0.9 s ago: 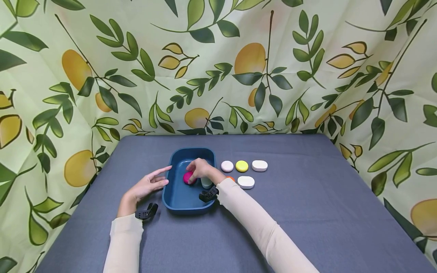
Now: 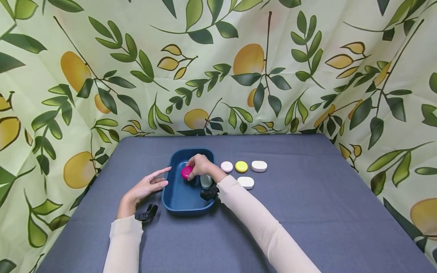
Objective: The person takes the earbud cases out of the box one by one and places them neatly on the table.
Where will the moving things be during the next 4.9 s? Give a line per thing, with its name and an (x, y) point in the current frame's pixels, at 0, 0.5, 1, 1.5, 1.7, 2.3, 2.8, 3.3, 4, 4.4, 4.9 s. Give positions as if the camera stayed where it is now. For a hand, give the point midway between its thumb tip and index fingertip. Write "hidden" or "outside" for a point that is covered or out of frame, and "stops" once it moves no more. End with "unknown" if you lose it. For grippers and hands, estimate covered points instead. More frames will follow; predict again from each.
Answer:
round magenta earbud case: (188, 173) (188, 166) (195, 165) (212, 168) (221, 169) (248, 174) (262, 178) (263, 182) stops
right hand: (188, 174) (188, 169) (196, 167) (213, 169) (222, 170) (250, 176) (263, 179) (265, 184) (264, 177) (255, 174) (230, 178)

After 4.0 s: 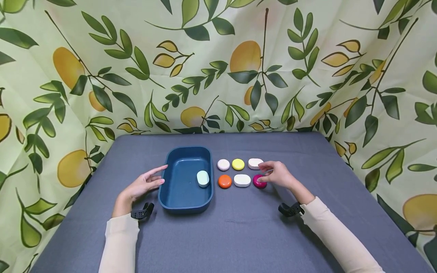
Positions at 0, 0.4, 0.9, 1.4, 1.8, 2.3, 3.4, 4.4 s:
pale blue oval earbud case: (203, 178) (203, 178) (203, 178) (203, 178) (203, 178) hidden (193, 184) (215, 178)
right hand: (261, 174) (251, 172) (227, 176) (210, 173) (198, 175) (191, 181) (195, 188) (216, 178)

